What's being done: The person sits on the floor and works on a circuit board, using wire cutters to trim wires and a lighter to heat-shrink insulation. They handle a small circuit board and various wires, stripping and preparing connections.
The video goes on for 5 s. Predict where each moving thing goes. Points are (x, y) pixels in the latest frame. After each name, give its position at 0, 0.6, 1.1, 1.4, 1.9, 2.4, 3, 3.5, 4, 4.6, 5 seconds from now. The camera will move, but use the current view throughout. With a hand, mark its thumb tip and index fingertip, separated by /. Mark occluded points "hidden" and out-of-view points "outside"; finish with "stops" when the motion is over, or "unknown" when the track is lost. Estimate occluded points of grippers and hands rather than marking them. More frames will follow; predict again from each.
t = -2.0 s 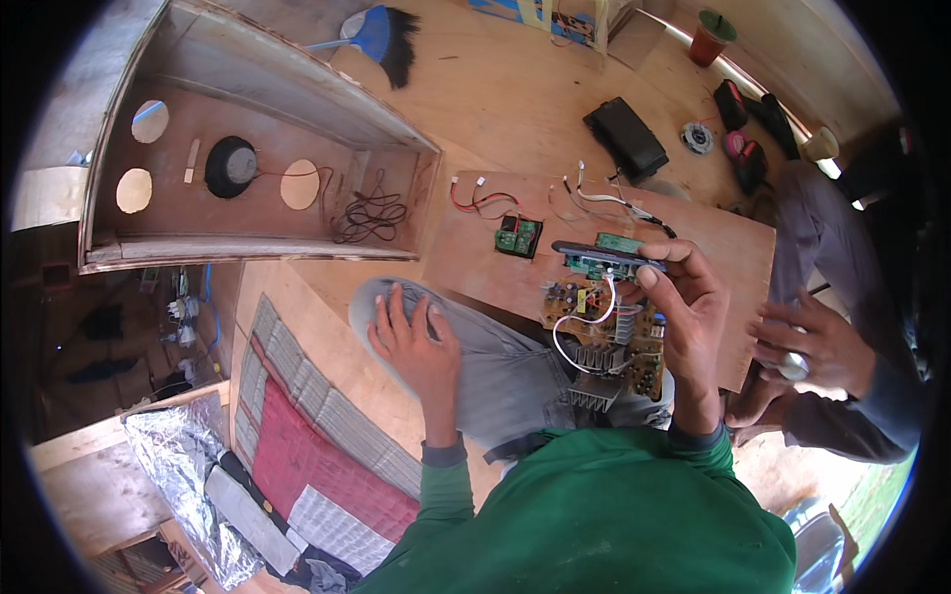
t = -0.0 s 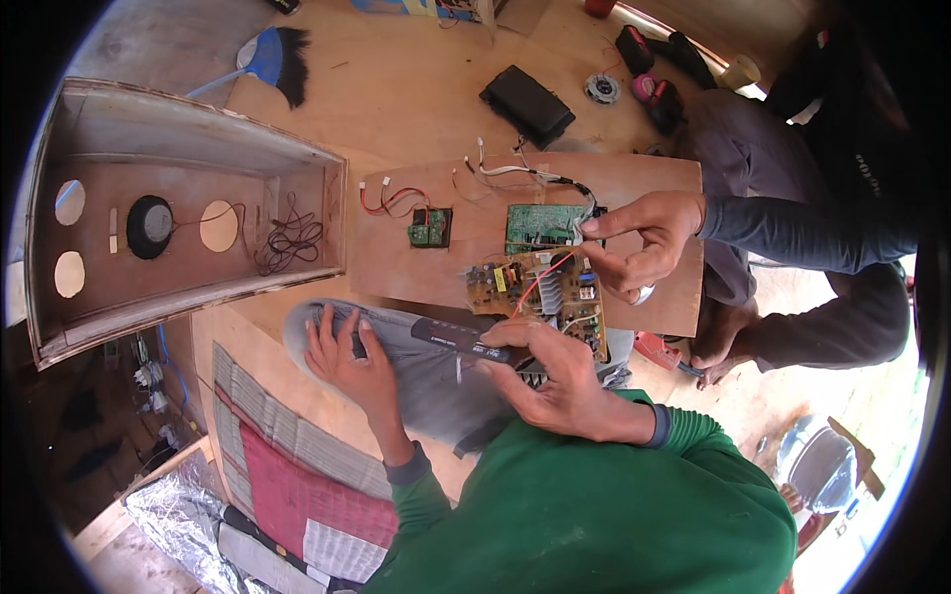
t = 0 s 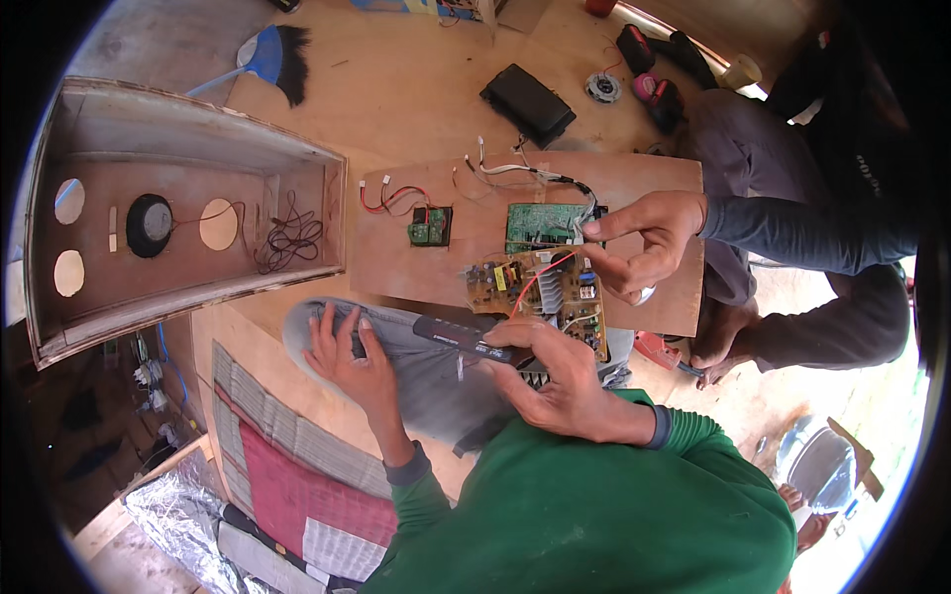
small black audio module with circuit board and wires: (465, 340) (458, 340) (480, 332) (500, 317) (509, 291) (502, 300) (507, 293) (482, 268) (470, 228) stops
left hand: (363, 324)/(356, 314) (430, 340)/(441, 306) (449, 333)/(451, 305) (480, 341)/(479, 301) (482, 313)/(499, 268) (469, 320)/(484, 276) (459, 310)/(482, 271) (451, 282)/(468, 255) (436, 244)/(453, 231) stops
right hand: (489, 368)/(495, 338) (500, 366)/(495, 350) (513, 358)/(521, 322) (540, 344)/(543, 310) (548, 314)/(553, 278) (554, 319)/(533, 255) (535, 318)/(523, 277) (545, 310)/(539, 277) (550, 293)/(554, 272) (600, 226)/(597, 206) (589, 282)/(585, 265)

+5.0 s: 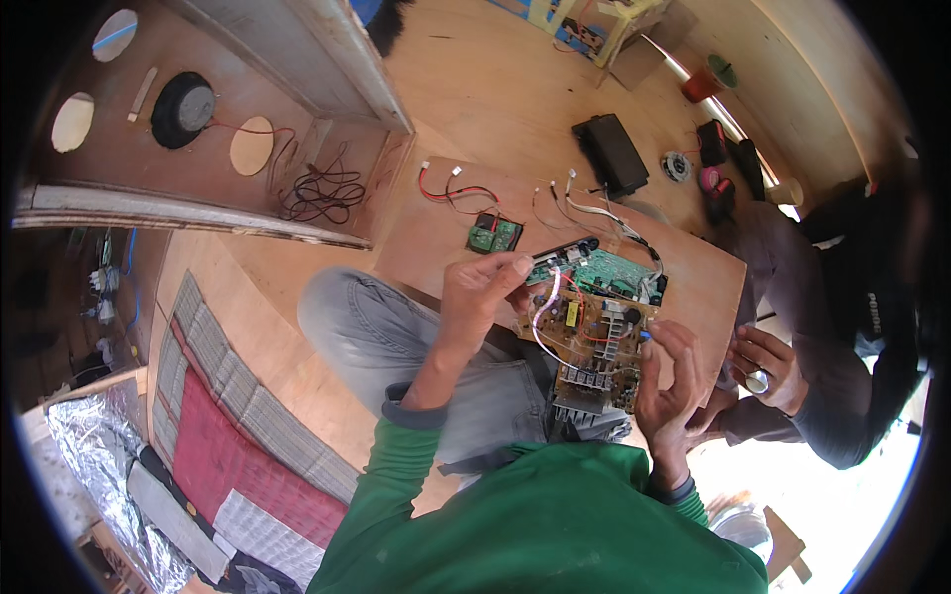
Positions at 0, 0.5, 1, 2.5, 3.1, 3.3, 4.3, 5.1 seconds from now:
small black audio module with circuit board and wires: (559, 258) (560, 266) (568, 275) (565, 275) (565, 263) (555, 256) (528, 227) (529, 233)
left hand: (523, 262)/(534, 262) (530, 269)/(536, 260) (547, 287)/(544, 262) (542, 287)/(540, 261) (539, 265)/(546, 252) (529, 263)/(536, 248) (496, 249)/(525, 245) (502, 259)/(534, 250)
right hand: (650, 346)/(655, 331) (633, 382)/(639, 370) (607, 401)/(613, 393) (639, 351)/(641, 337) (685, 281)/(693, 281) (676, 279)/(679, 278) (605, 262)/(621, 218) (574, 291)/(581, 256)

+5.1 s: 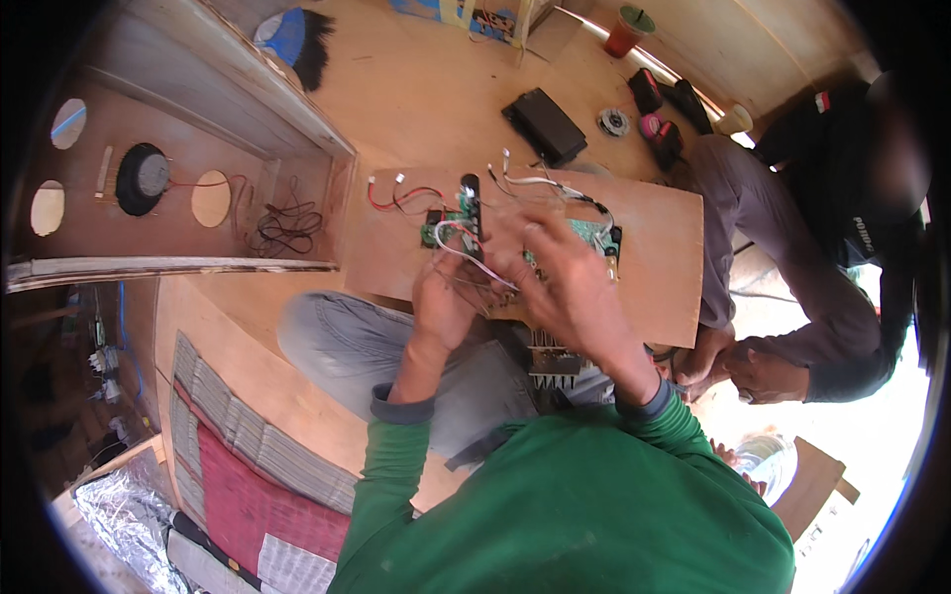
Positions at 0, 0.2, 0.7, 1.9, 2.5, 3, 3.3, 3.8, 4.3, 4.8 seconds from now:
small black audio module with circuit board and wires: (470, 217) (454, 212) (440, 214) (434, 220) (441, 213) (455, 210) (450, 212) (449, 217) (448, 219) (436, 218)
left hand: (450, 248)/(478, 233) (434, 244)/(466, 234) (415, 250)/(454, 229) (410, 253)/(442, 233) (417, 246)/(449, 225) (427, 245)/(457, 227) (425, 245)/(454, 226) (415, 253)/(451, 231) (415, 255)/(449, 232) (406, 256)/(436, 238)
right hand: (516, 258)/(515, 223) (593, 248)/(595, 219) (622, 311)/(620, 295) (520, 243)/(521, 237) (611, 198)/(607, 184) (624, 402)/(629, 399) (615, 378)/(614, 363) (614, 380)/(608, 366) (612, 378)/(606, 368) (611, 408)/(627, 405)

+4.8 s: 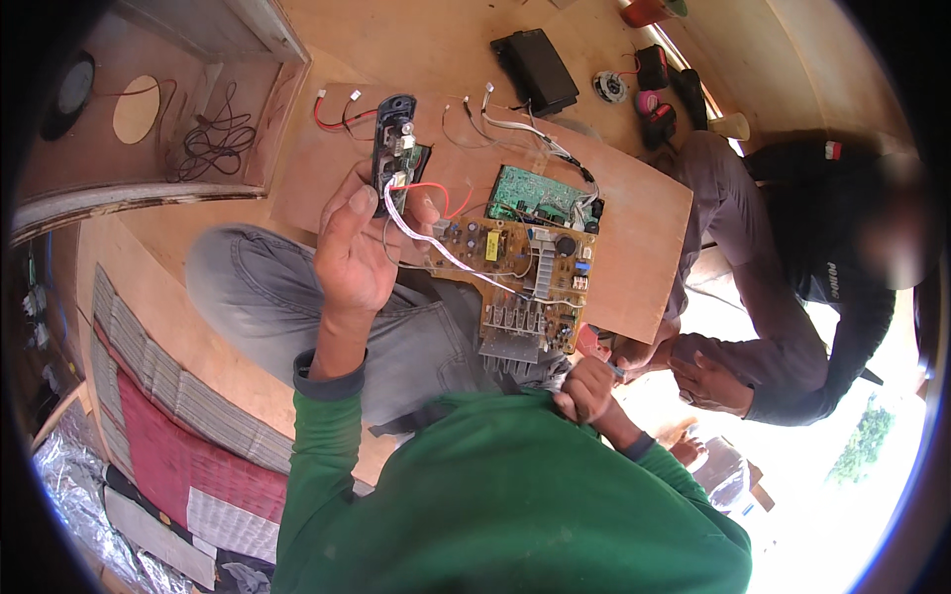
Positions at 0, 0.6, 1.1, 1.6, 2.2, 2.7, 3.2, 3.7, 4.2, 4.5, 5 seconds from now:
small black audio module with circuit board and wires: (395, 151) (397, 150) (427, 152) (411, 158) (408, 159) (407, 158) (405, 160) (408, 148) (449, 187) (480, 235) (494, 260)
left hand: (348, 197)/(390, 176) (351, 194)/(392, 174) (381, 189)/(418, 169) (368, 194)/(408, 174) (361, 200)/(401, 176) (361, 199)/(402, 174) (362, 194)/(404, 172) (369, 196)/(401, 164) (465, 250)/(446, 188) (491, 290)/(462, 239) (496, 320)/(468, 255)
right hand: (553, 388)/(569, 386) (566, 333)/(593, 297) (545, 371)/(561, 370) (550, 352)/(546, 331) (549, 350)/(544, 331) (551, 349)/(544, 333) (550, 351)/(544, 335) (543, 356)/(546, 351) (550, 368)/(584, 351) (547, 299)/(580, 265) (525, 296)/(553, 281)

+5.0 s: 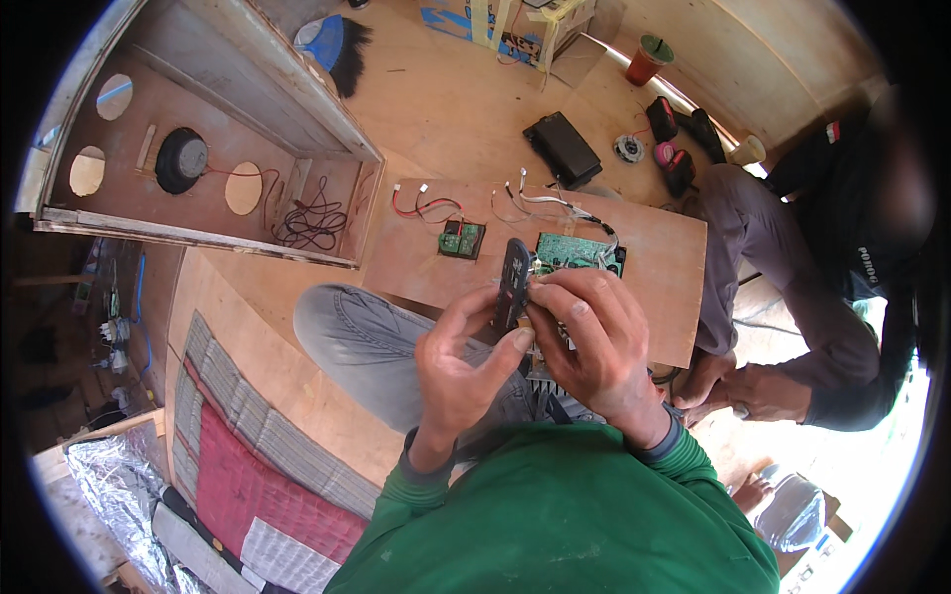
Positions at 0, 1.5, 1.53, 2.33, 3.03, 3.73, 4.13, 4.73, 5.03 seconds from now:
small black audio module with circuit board and wires: (514, 285) (435, 292) (435, 291) (434, 290) (442, 287) (430, 296) (436, 293) (472, 301) (478, 318)
left hand: (522, 331)/(502, 288) (440, 324)/(442, 297) (441, 326)/(443, 296) (438, 322)/(444, 299) (432, 312)/(461, 292) (422, 317)/(447, 294) (430, 321)/(454, 298) (490, 333)/(475, 293) (495, 343)/(478, 302)
right hand: (538, 309)/(544, 288) (533, 417)/(544, 403) (535, 414)/(545, 400) (537, 396)/(546, 384) (545, 343)/(536, 319) (567, 327)/(564, 312) (575, 328)/(567, 312) (520, 339)/(514, 307) (517, 342)/(519, 317)

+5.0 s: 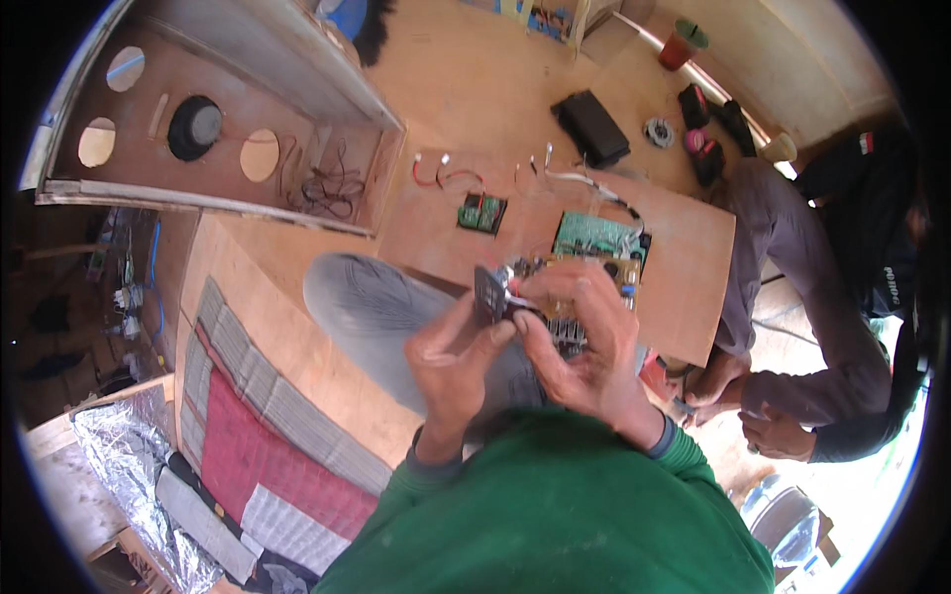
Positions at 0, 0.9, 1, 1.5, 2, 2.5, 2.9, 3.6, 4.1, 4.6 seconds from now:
small black audio module with circuit board and wires: (492, 296) (473, 348) (475, 355) (485, 369) (489, 374) (490, 379) (499, 377) stops
left hand: (508, 323)/(493, 278) (502, 330)/(476, 300) (507, 334)/(476, 306) (515, 344)/(481, 324) (514, 352)/(488, 332) (517, 361)/(489, 334) (512, 360)/(491, 336) (523, 348)/(507, 322) (513, 348)/(497, 325) (516, 351)/(500, 324)
right hand: (531, 323)/(535, 297) (520, 341)/(536, 313) (519, 347)/(534, 318) (518, 359)/(521, 334) (513, 355)/(523, 340) (515, 358)/(528, 341) (523, 354)/(532, 339) (536, 355)/(538, 336) (525, 349)/(530, 324) (528, 350)/(535, 334)

